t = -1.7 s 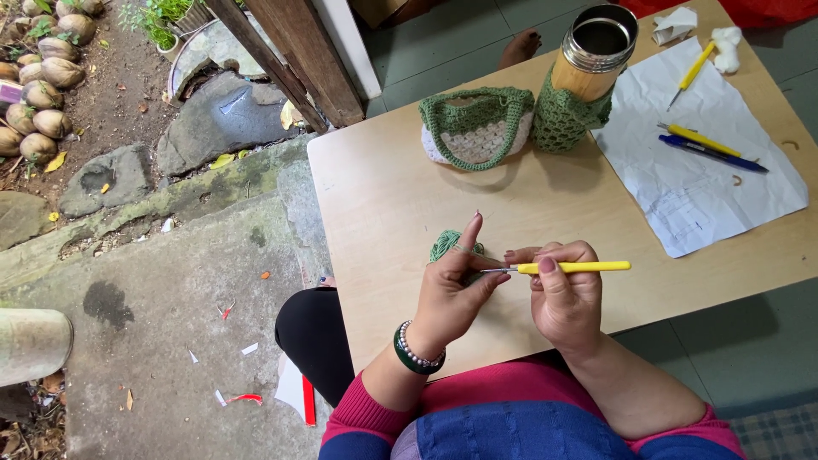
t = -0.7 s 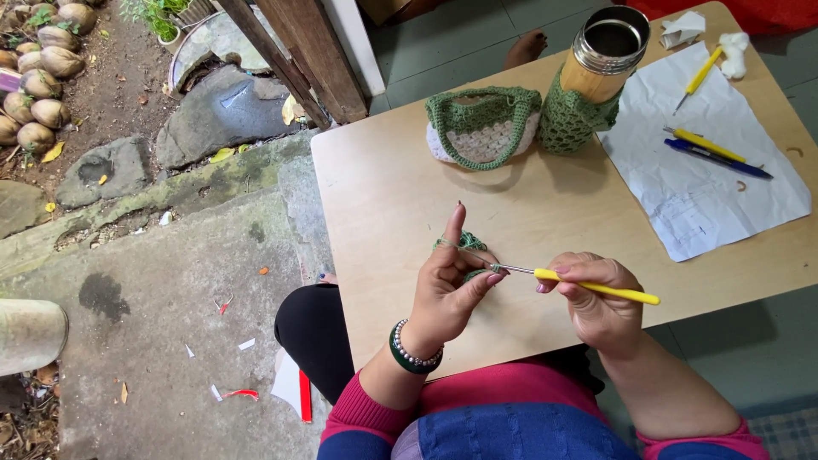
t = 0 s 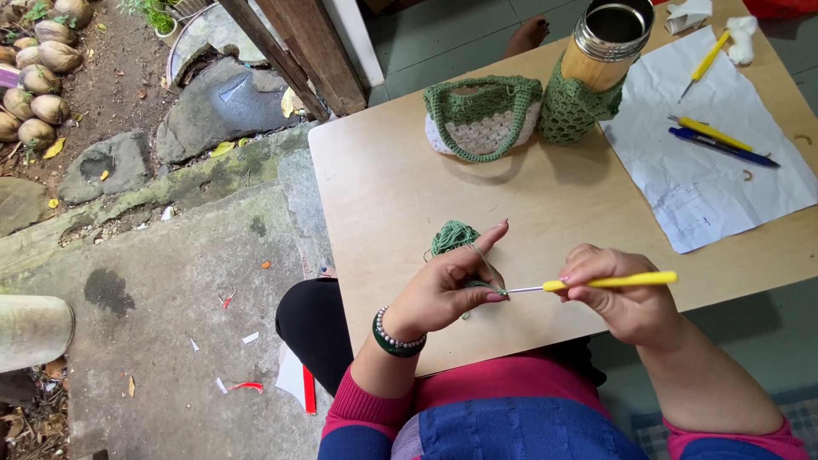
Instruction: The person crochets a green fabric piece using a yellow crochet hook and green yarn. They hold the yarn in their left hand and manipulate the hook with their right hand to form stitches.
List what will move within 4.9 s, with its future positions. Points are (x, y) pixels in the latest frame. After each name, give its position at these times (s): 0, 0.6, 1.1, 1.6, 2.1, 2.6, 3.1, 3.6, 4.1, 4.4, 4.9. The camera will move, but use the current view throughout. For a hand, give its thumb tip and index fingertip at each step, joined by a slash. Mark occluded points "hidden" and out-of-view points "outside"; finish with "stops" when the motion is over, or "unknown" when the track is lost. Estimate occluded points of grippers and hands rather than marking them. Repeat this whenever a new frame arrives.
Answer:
yellow crochet hook: (594, 282) (571, 246) (571, 247) (579, 252) (577, 264) (543, 295) (555, 299) (577, 299) (553, 249) stops
green crochet piece with yarn: (486, 287) (503, 271) (494, 273) (489, 281) (485, 273) (489, 271) (483, 275) (479, 266) (493, 268) (489, 261) (478, 261)
left hand: (499, 297)/(501, 294) (512, 281)/(501, 220) (499, 281)/(494, 222) (492, 287)/(495, 231) (490, 279)/(491, 223) (499, 273)/(473, 212) (487, 284)/(493, 227) (484, 272)/(482, 220) (510, 276)/(510, 239) (512, 267)/(511, 254) (506, 264)/(494, 211)
right hand: (573, 294)/(566, 285) (562, 242)/(562, 241) (561, 241)/(562, 241) (565, 253)/(568, 248) (552, 262)/(552, 260) (517, 281)/(519, 271) (528, 300)/(524, 291) (553, 299)/(547, 286) (549, 240)/(545, 244) (542, 242)/(539, 245) (535, 239)/(533, 242)

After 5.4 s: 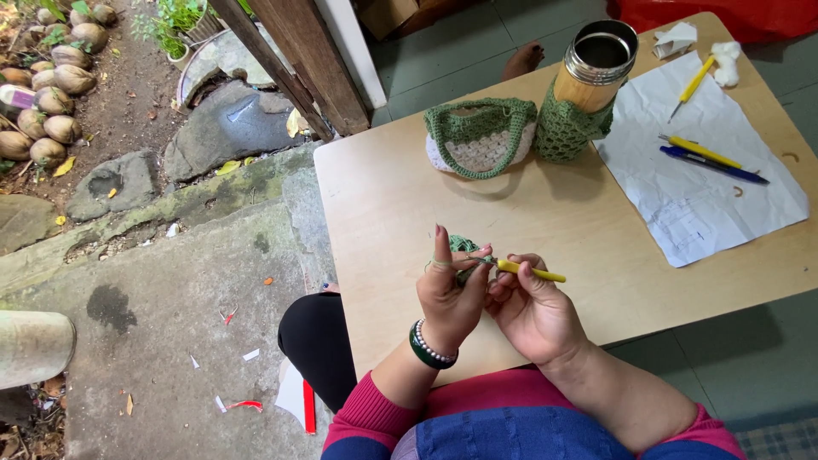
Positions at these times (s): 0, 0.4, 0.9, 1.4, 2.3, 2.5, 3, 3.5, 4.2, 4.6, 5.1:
yellow crochet hook: (519, 268) (559, 276) (580, 285) (557, 274) (564, 258) (571, 270) (526, 313) (552, 318) (544, 263) (529, 264) (546, 272)
green crochet piece with yarn: (474, 266) (478, 274) (479, 286) (487, 292) (485, 282) (482, 278) (484, 275) (481, 282) (481, 277) (476, 266) (474, 273)
left hand: (486, 265)/(439, 228) (497, 279)/(456, 218) (500, 296)/(487, 228) (511, 302)/(506, 244) (492, 283)/(487, 243) (497, 281)/(488, 245) (498, 281)/(474, 232) (491, 289)/(487, 240) (505, 282)/(497, 239) (482, 261)/(459, 231) (484, 277)/(461, 232)
right hand: (524, 266)/(515, 261) (547, 280)/(544, 271) (559, 293)/(553, 283) (549, 272)/(544, 274) (552, 252)/(554, 252) (549, 264)/(552, 262) (500, 294)/(501, 286) (526, 320)/(522, 312) (538, 255)/(532, 257) (526, 257)/(521, 254) (538, 277)/(533, 264)

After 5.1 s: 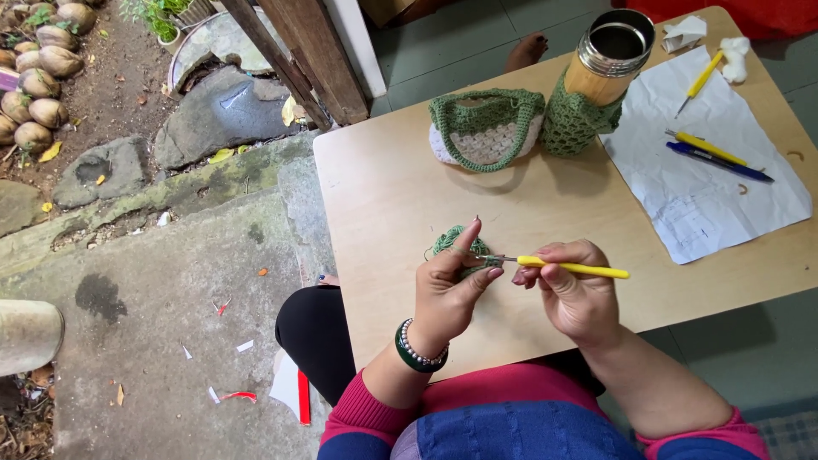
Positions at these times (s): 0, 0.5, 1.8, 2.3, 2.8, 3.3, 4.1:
yellow crochet hook: (557, 266) (586, 283) (586, 259) (564, 278) (552, 304) (580, 293) (543, 262)
green crochet piece with yarn: (483, 266) (482, 296) (500, 284) (501, 273) (493, 279) (489, 268) (487, 271)
left hand: (494, 270)/(471, 223) (500, 308)/(505, 255) (499, 285)/(505, 250) (495, 275)/(503, 240) (496, 285)/(504, 244) (491, 270)/(494, 233) (511, 274)/(504, 228)
right hand: (549, 271)/(544, 258) (566, 294)/(560, 283) (564, 256)/(567, 257) (539, 272)/(540, 267) (527, 305)/(522, 294) (558, 290)/(554, 286) (536, 254)/(529, 252)

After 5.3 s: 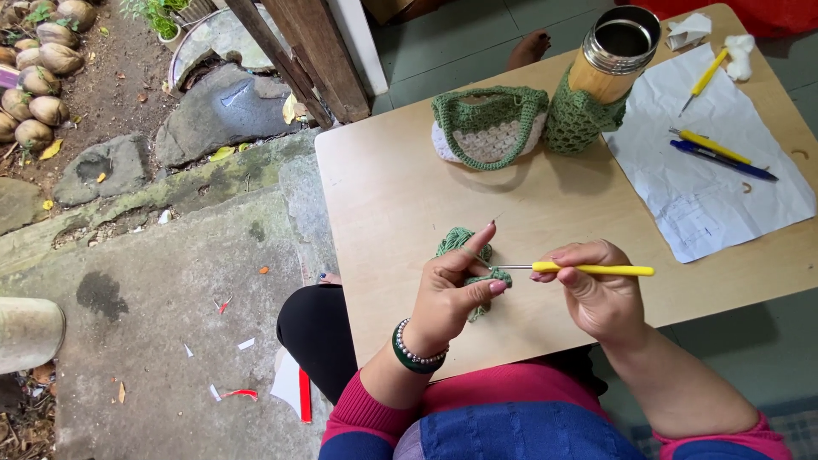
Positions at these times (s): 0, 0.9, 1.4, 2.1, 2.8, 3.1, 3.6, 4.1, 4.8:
yellow crochet hook: (575, 268) (563, 273) (565, 251) (575, 270) (526, 313) (548, 320) (581, 276) (587, 295) (598, 291)
left hand: (507, 286)/(487, 228) (527, 295)/(521, 239) (502, 279)/(498, 239) (491, 272)/(500, 244) (490, 273)/(488, 227) (488, 279)/(490, 229) (492, 275)/(495, 231) (496, 280)/(491, 227) (498, 283)/(492, 231)
right hand: (563, 273)/(558, 262) (555, 274)/(551, 272) (562, 245)/(561, 244) (561, 264)/(561, 261) (508, 306)/(507, 300) (524, 319)/(521, 316) (568, 272)/(560, 270) (563, 292)/(560, 287) (577, 284)/(572, 284)

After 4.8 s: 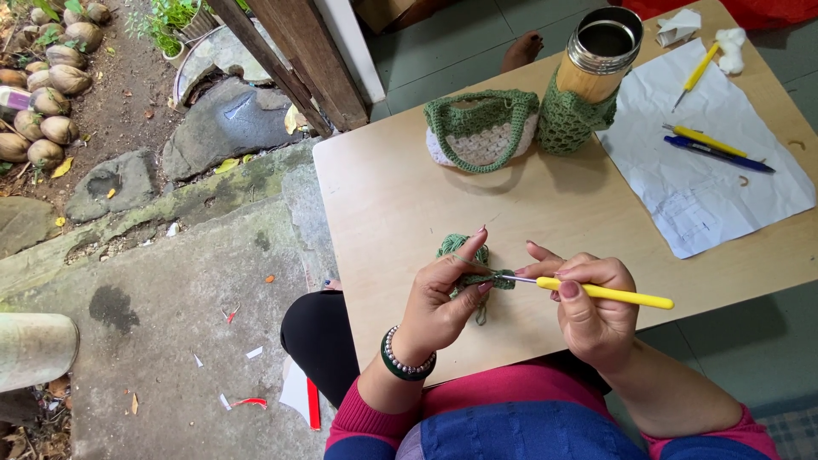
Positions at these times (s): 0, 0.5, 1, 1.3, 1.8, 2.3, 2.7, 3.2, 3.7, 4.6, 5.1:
yellow crochet hook: (588, 290) (584, 292) (558, 314) (533, 315) (547, 314) (571, 301) (538, 264) (539, 258) (550, 268) (561, 275) (556, 250)
left hand: (491, 285)/(483, 234) (492, 279)/(487, 238) (479, 270)/(488, 246) (491, 278)/(472, 249) (485, 295)/(486, 237) (484, 282)/(481, 231) (511, 283)/(493, 228) (492, 268)/(469, 221) (487, 275)/(445, 219) (507, 298)/(495, 230) (495, 281)/(485, 231)
right hand: (567, 284)/(563, 284) (559, 284)/(555, 279) (530, 298)/(533, 290) (512, 302)/(515, 294) (519, 321)/(517, 313) (552, 301)/(543, 293) (535, 258)/(531, 258) (529, 252)/(525, 250) (544, 271)/(538, 264) (547, 276)/(538, 278) (550, 243)/(547, 244)

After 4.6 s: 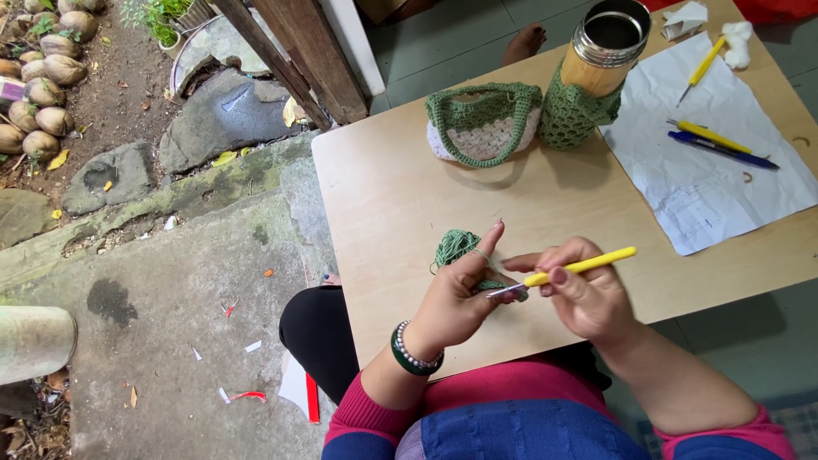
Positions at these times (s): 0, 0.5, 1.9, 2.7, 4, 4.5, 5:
yellow crochet hook: (567, 270) (560, 245) (554, 289) (512, 299) (553, 262) (537, 251) (535, 250)
green crochet piece with yarn: (501, 287) (506, 273) (489, 249) (497, 260) (494, 268) (481, 262) (487, 252)
left hand: (511, 293)/(499, 224) (499, 275)/(489, 225) (485, 274)/(482, 226) (480, 267)/(465, 220) (497, 281)/(513, 243) (500, 260)/(495, 243) (493, 251)/(469, 208)
right hand: (553, 271)/(544, 273) (555, 237)/(551, 238) (533, 284)/(536, 273) (492, 281)/(495, 281) (538, 259)/(537, 263) (531, 239)/(529, 242) (533, 239)/(526, 240)

